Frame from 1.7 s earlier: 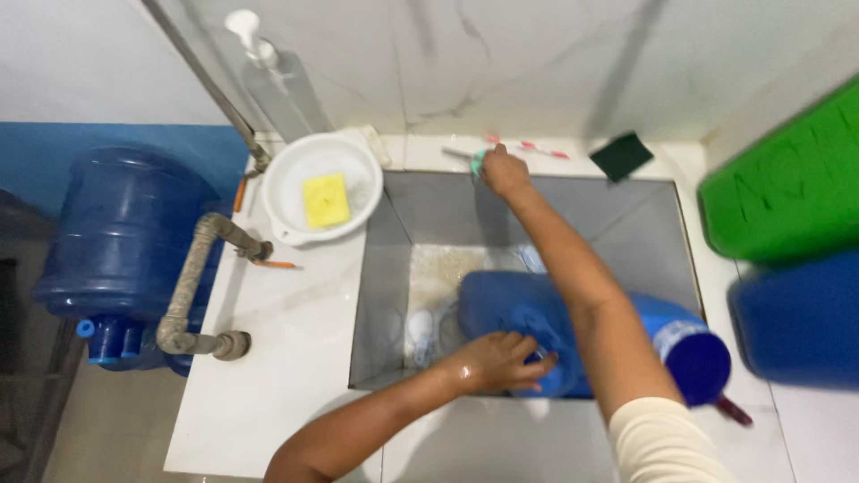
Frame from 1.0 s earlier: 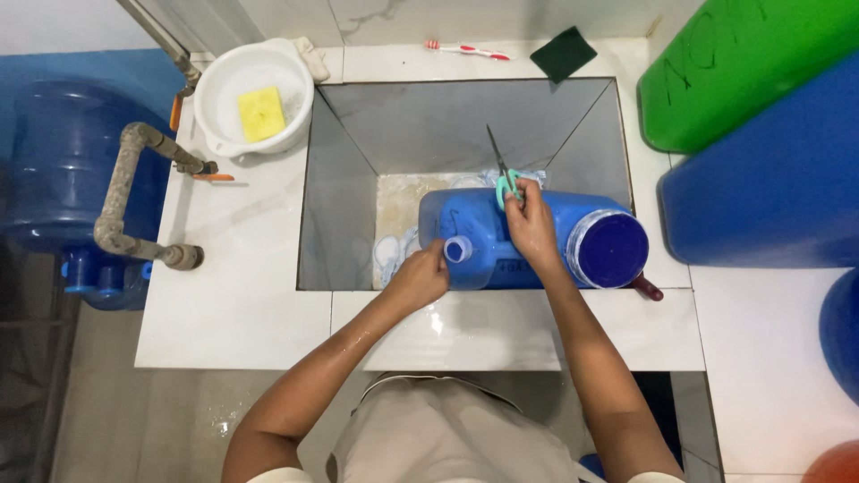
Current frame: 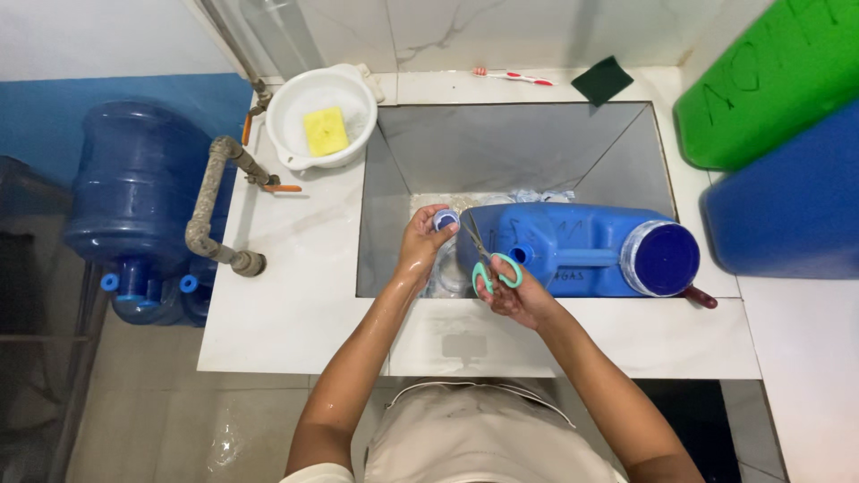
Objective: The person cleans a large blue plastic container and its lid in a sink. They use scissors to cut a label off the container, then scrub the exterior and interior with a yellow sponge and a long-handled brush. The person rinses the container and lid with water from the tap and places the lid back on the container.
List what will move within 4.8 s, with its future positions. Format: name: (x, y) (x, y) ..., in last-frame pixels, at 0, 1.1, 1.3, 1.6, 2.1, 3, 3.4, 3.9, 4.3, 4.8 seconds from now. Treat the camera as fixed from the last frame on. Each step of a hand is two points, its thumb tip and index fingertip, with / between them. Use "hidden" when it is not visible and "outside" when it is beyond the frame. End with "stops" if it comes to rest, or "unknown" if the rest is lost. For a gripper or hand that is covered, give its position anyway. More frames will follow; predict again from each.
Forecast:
blue plastic jerrycan: (564, 250) (564, 250) (564, 250) (564, 250) (564, 250) (564, 250) (564, 250) (564, 250) (550, 244) (452, 247)
scissors with mint green handles: (489, 260) (452, 227) (444, 233) (452, 231) (476, 184) (467, 212) (488, 210) (557, 161) (667, 209) (537, 236)
small blue cap: (446, 221) (431, 231) (434, 227) (428, 232) (456, 262) (450, 216) (465, 211) (442, 231) (334, 229) (332, 231)
large dark blue round lid: (664, 259) (664, 259) (664, 259) (664, 259) (664, 259) (664, 259) (664, 259) (664, 259) (646, 253) (502, 260)
white and blue printed seal label: (628, 255) (628, 255) (628, 255) (628, 255) (628, 255) (628, 255) (628, 255) (628, 255) (613, 247) (563, 261)
left hand: (456, 226)/(447, 208) (447, 240)/(442, 222) (447, 236)/(445, 223) (447, 246)/(450, 233) (452, 257)/(453, 211) (460, 222)/(449, 183) (458, 203)/(450, 178) (443, 232)/(438, 217) (326, 223)/(321, 217) (482, 227)/(490, 217)
right hand: (498, 254)/(482, 288) (455, 236)/(460, 216) (457, 240)/(461, 224) (457, 237)/(462, 222) (483, 197)/(488, 180) (474, 219)/(477, 202) (495, 215)/(501, 198) (562, 173)/(573, 163) (656, 207)/(656, 206) (516, 233)/(519, 220)

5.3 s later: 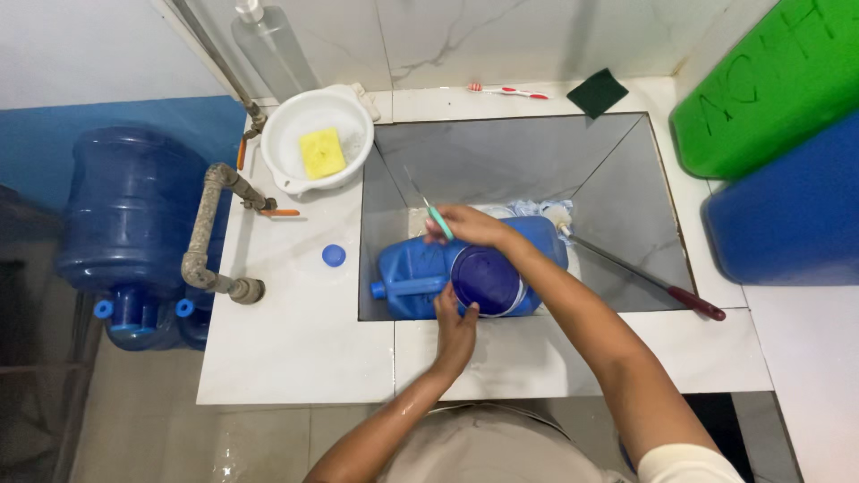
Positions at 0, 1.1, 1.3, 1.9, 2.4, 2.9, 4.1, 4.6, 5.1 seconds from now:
scissors with mint green handles: (432, 213) (449, 214) (541, 275) (425, 230) (474, 242) (484, 219) (525, 277) (556, 267) (616, 264)
large dark blue round lid: (486, 279) (484, 281) (489, 287) (482, 284) (485, 291) (488, 303) (493, 304) (604, 316) (670, 296)
white and blue printed seal label: (517, 295) (519, 288) (493, 253) (518, 296) (467, 264) (465, 279) (488, 293) (606, 298) (702, 287)
left hand: (470, 297)/(448, 273) (468, 319)/(450, 307) (453, 281)/(445, 237) (470, 315)/(464, 302) (470, 302)/(459, 273) (470, 286)/(458, 261) (477, 271)/(465, 249) (545, 278)/(540, 247) (600, 269)/(601, 242)
right hand: (426, 223)/(429, 230) (444, 223)/(440, 219) (520, 275)/(528, 250) (422, 237)/(423, 234) (466, 250)/(474, 233) (473, 242)/(476, 227) (512, 290)/(520, 281) (569, 282)/(571, 263) (631, 276)/(640, 262)

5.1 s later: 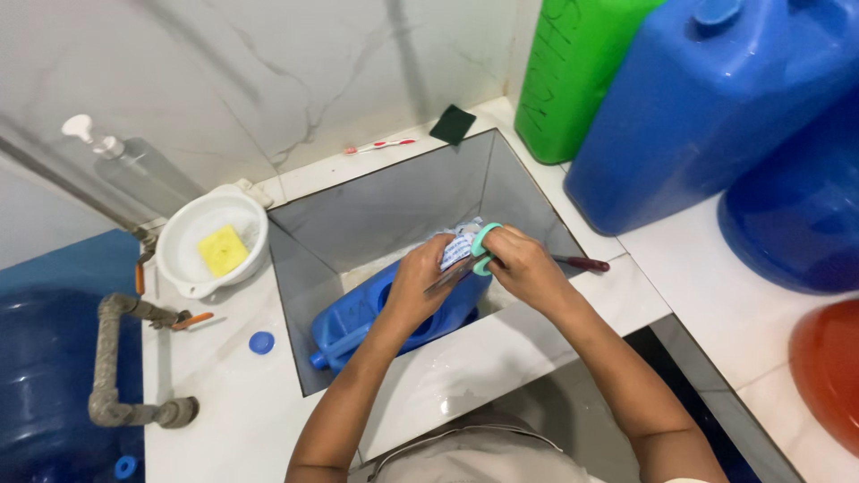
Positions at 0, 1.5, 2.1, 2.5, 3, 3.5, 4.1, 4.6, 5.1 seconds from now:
blue plastic jerrycan: (387, 306) (387, 306) (387, 306) (387, 306) (387, 306) (387, 306) (387, 306) (411, 292) (416, 266)
scissors with mint green handles: (472, 255) (436, 229) (426, 275) (365, 298) (373, 280) (375, 314) (433, 245) (518, 242) (498, 187)
large dark blue round lid: (456, 262) (316, 254) (296, 273) (338, 280) (306, 280) (285, 290) (245, 344) (244, 334) (244, 334)
white and blue printed seal label: (459, 247) (411, 243) hidden hidden hidden hidden hidden hidden hidden
left hand: (464, 264)/(458, 242) (292, 265)/(290, 247) (281, 269)/(284, 253) (289, 261)/(318, 262) (251, 281)/(273, 270) (266, 312)/(276, 281) (219, 347)/(214, 346) (371, 335)/(366, 318) (339, 309)/(332, 301)
right hand: (489, 261)/(486, 247) (449, 236)/(444, 216) (451, 284)/(457, 269) (389, 302)/(397, 288) (394, 290)/(376, 287) (359, 315)/(377, 314) (444, 244)/(429, 258) (524, 246)/(523, 247) (500, 197)/(506, 192)

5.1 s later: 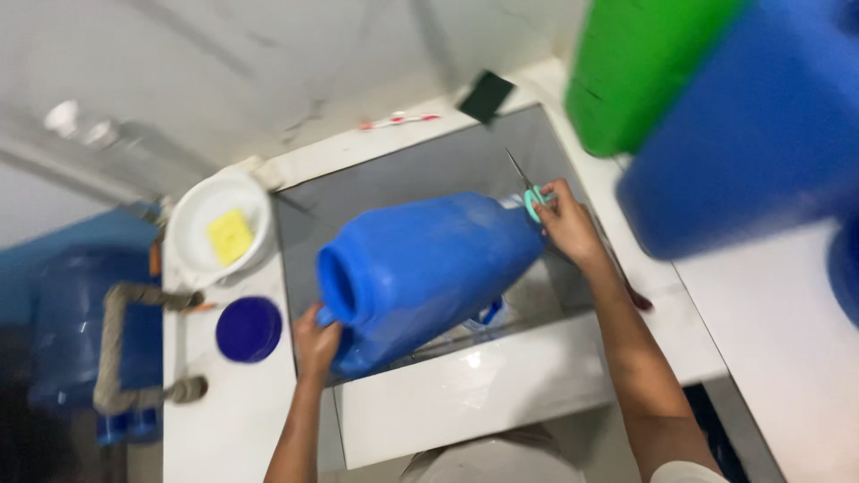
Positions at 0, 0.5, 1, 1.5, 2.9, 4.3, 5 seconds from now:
blue plastic jerrycan: (423, 279) (383, 262) (369, 267) (355, 243) (365, 255) (372, 248) (393, 245)
scissors with mint green handles: (530, 193) (376, 137) (386, 141) stops
yellow sponge: (230, 236) (230, 236) (222, 225) (337, 224) (421, 229) (443, 206) (410, 223)
left hand: (339, 313)/(332, 303) (351, 277)/(351, 271) (357, 258)/(353, 258) (335, 231)/(349, 246) (312, 261)/(325, 279) (313, 254)/(326, 273) (375, 231)/(383, 247)
right hand: (533, 204)/(542, 196) (381, 145)/(380, 144) (220, 248)/(209, 209) (352, 245)/(341, 224) (420, 239)/(416, 233) (433, 208)/(439, 211) (421, 217)/(426, 201)

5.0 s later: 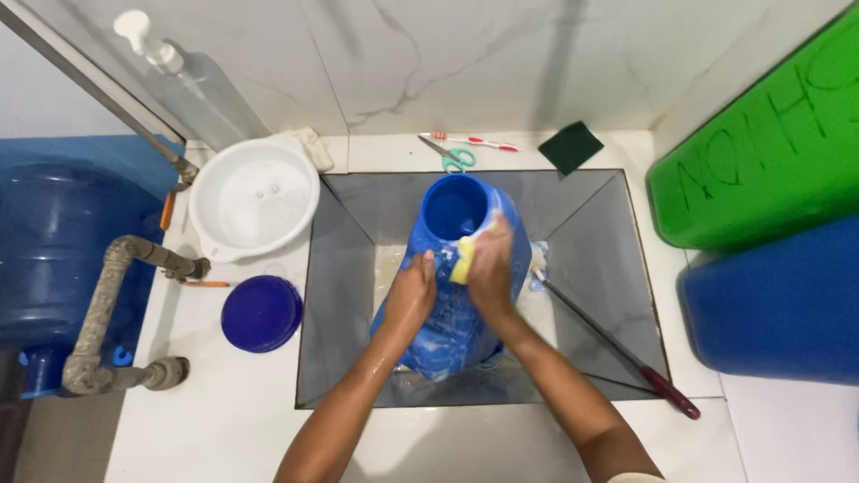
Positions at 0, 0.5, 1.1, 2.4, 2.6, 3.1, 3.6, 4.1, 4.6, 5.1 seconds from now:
blue plastic jerrycan: (454, 282) (500, 308) (501, 312) (487, 253) (486, 256) (481, 262) (465, 246) (456, 246) (470, 237) (474, 277)
yellow sponge: (470, 256) (537, 219) (474, 257) (458, 215) (517, 206) (472, 210) (442, 207) (461, 213) (459, 229) (455, 253)
left hand: (428, 254)/(427, 270) (467, 257)/(461, 269) (464, 256)/(454, 262) (450, 245)/(447, 226) (446, 253)/(435, 236) (438, 285)/(428, 265) (380, 242)/(370, 230) (382, 245)/(367, 232) (425, 225)/(406, 215) (408, 217)/(395, 199)
right hand: (481, 251)/(489, 234) (538, 218)/(548, 211) (488, 262)/(471, 257) (451, 220)/(457, 210) (494, 199)/(505, 197) (486, 217)/(483, 207) (449, 221)/(451, 208) (463, 215)/(458, 223) (421, 255)/(414, 244) (469, 285)/(451, 251)

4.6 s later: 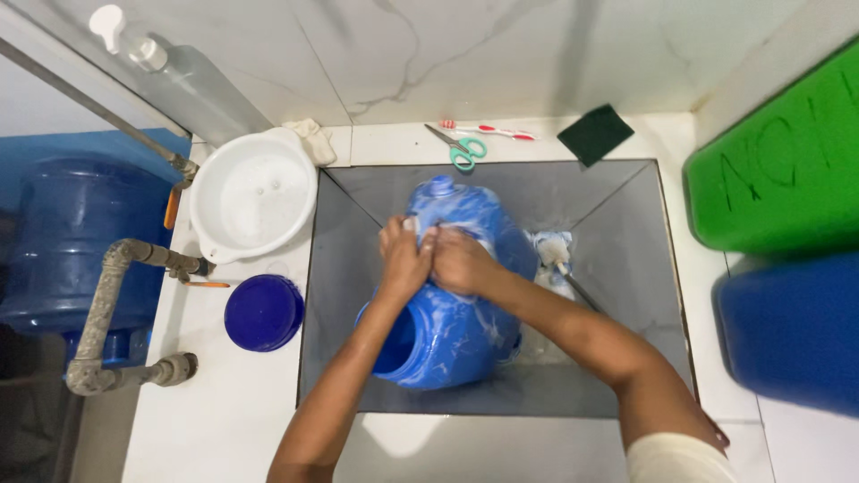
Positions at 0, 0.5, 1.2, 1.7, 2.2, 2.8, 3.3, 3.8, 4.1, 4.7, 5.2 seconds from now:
blue plastic jerrycan: (450, 288) (449, 340) (453, 350) (431, 290) (432, 282) (439, 303) (272, 466) outside stops
yellow sponge: (472, 235) (462, 268) (518, 218) (504, 238) (517, 283) (436, 190) (537, 238) (508, 312) (463, 330) (455, 330) (403, 174)
orange valve lever: (172, 207) (172, 207) (172, 207) (172, 207) (172, 207) (172, 207) (172, 207) (176, 197) (181, 191) (133, 205) (133, 205)
left hand: (433, 234)/(414, 222) (416, 224)/(402, 205) (441, 293)/(425, 291) (394, 280)/(385, 280) (367, 293)/(366, 298) (417, 297)/(402, 288) (435, 299)/(434, 279) (190, 189)/(183, 197) (209, 184)/(202, 191) (205, 216)/(176, 196) (293, 320)/(250, 272)
right hand: (428, 265)/(421, 253) (476, 303)/(457, 265) (511, 241)/(525, 220) (491, 244)/(492, 248) (500, 277)/(517, 269) (445, 197)/(439, 193) (533, 256)/(539, 229) (512, 340)/(517, 307) (470, 357)/(469, 329) (454, 349)/(466, 322) (406, 178)/(396, 152)

